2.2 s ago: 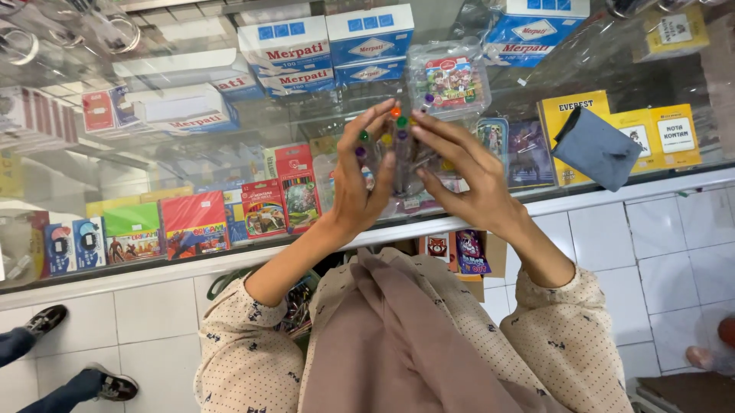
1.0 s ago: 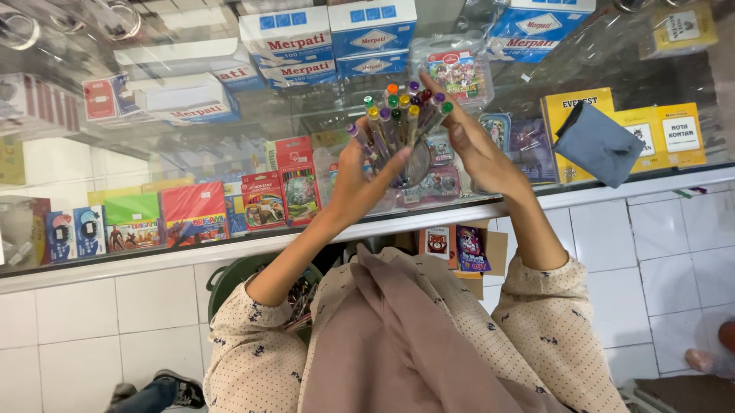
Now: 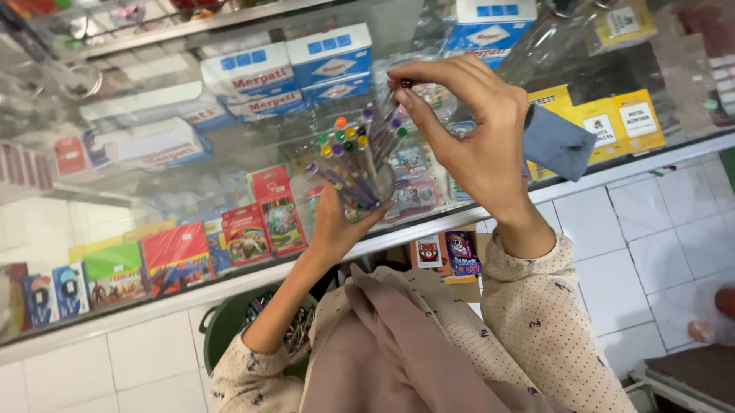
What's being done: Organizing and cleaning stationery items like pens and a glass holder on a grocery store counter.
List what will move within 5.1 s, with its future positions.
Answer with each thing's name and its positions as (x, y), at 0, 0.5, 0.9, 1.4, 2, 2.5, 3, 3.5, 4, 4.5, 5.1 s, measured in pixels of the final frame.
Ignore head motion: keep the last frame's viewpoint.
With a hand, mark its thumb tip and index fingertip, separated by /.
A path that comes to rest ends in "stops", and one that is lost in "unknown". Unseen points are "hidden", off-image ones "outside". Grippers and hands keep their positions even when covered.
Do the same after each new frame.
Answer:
glass holder with colorful pens: (362, 168) (344, 183) (337, 190) (339, 175) (361, 159) outside outside outside outside stops
pen with dark red cap: (400, 94) outside outside hidden hidden hidden hidden hidden hidden hidden hidden
left hand: (387, 208)/(356, 177) (377, 215)/(351, 196) (374, 220)/(345, 192) (374, 207)/(343, 192) (372, 198)/(344, 173) (386, 185)/(345, 133) (382, 184)/(342, 134) (381, 182)/(344, 134) (382, 183)/(349, 137) stops
right hand: (404, 98)/(402, 70) outside outside outside (367, 197)/(394, 128) (465, 30)/outside outside outside outside outside (700, 45)/(671, 20)

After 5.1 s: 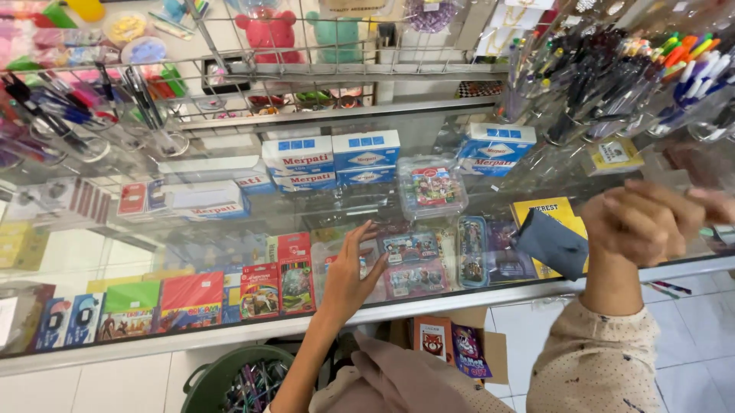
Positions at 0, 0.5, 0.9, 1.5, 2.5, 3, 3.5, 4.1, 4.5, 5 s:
left hand: (387, 256)/(367, 219) (384, 256)/(367, 219) (387, 258)/(372, 224) (388, 257)/(373, 224) (374, 269)/(360, 241) (419, 335)/(416, 328) outside outside outside outside
right hand: (623, 188)/(605, 170) (509, 70)/(524, 62) outside/(598, 24) (543, 51)/(540, 39) unknown

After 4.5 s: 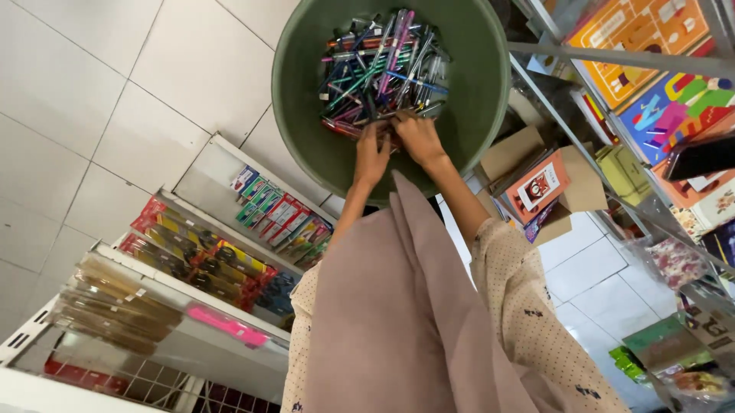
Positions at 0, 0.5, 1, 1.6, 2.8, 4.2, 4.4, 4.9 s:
bunch of orange and yellow gel pens: hidden (386, 87) (329, 94) (327, 101) (391, 111) (334, 129) (334, 129) (360, 120)
left hand: (387, 135)/(386, 121) (392, 107)/(398, 111) (335, 107)/(342, 102) (338, 116)/(336, 104) (380, 108)/(389, 100) (335, 116)/(342, 118) (333, 116)/(342, 116) (366, 111)/(371, 109)
right hand: (401, 132)/(396, 120) (408, 90)/(403, 84) (428, 127)/(422, 119) (375, 134)/(374, 122) (417, 108)/(414, 106) (383, 143)/(380, 139) (380, 141)/(379, 135) (389, 88)/(387, 75)

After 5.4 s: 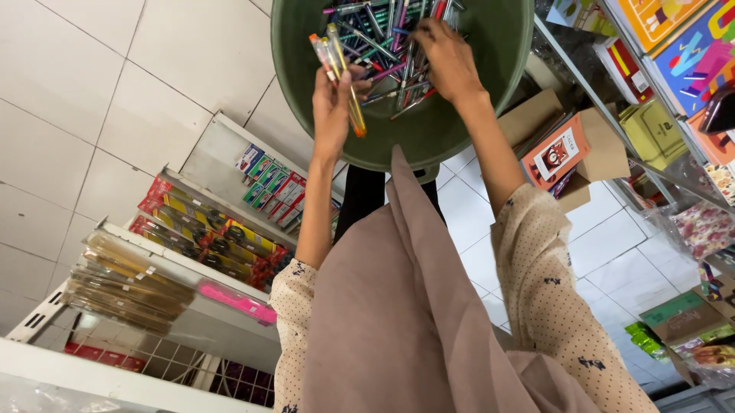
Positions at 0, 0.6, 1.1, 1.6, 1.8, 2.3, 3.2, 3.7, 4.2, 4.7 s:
bunch of orange and yellow gel pens: (341, 83) (344, 79) (351, 84) (329, 78) (329, 76) (328, 75) (332, 67) (344, 65) (370, 78) (348, 90)
left hand: (347, 73)/(351, 65) (349, 72)/(350, 60) (351, 73)/(359, 66) (335, 75)/(333, 60) (335, 75)/(335, 62) (334, 73)/(332, 59) (342, 75)/(346, 71) (351, 70)/(351, 65) (376, 89)/(376, 89) (354, 90)/(356, 79)
right hand: (435, 62)/(412, 30) (436, 83)/(436, 80) (429, 127)/(421, 117) (373, 58)/outside (368, 53)/outside (410, 64)/(399, 33) (410, 12)/outside (415, 55)/(411, 51) (416, 22)/(415, 10) (414, 22)/(406, 7)

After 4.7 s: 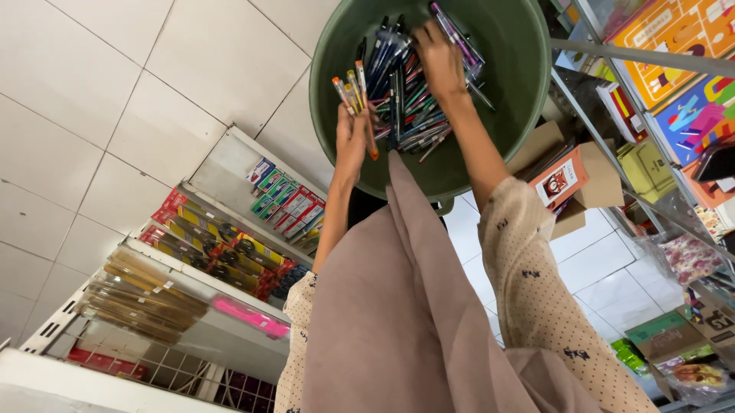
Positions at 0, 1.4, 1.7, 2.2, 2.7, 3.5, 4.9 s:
bunch of orange and yellow gel pens: (359, 109) (369, 104) (375, 105) (380, 106) (377, 108) (358, 136) (281, 166)
green plastic bucket of pens: (430, 85) (430, 85) (430, 85) (430, 85) (430, 85) (430, 85) (353, 111)
left hand: (366, 109)/(368, 99) (376, 96)/(374, 89) (380, 97)/(376, 87) (383, 99)/(383, 85) (385, 101)/(381, 85) (360, 126)/(355, 113) (274, 159)/(269, 148)
right hand: (425, 48)/(418, 33) (474, 80)/(469, 74) (456, 86)/(455, 82) (410, 117)/(413, 115) (406, 133)/(408, 121) (401, 151)/(396, 150) (420, 121)/(419, 117)

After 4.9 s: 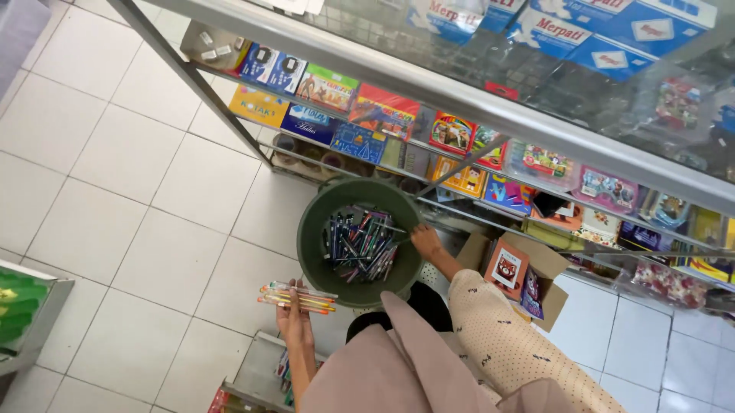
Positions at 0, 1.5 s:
bunch of orange and yellow gel pens: (297, 298) (425, 244)
green plastic bucket of pens: (361, 242) (399, 218)
left hand: (292, 292)/(287, 282) (431, 241)/(424, 228)
right hand: (417, 242)/(416, 238) (456, 262)/(449, 255)

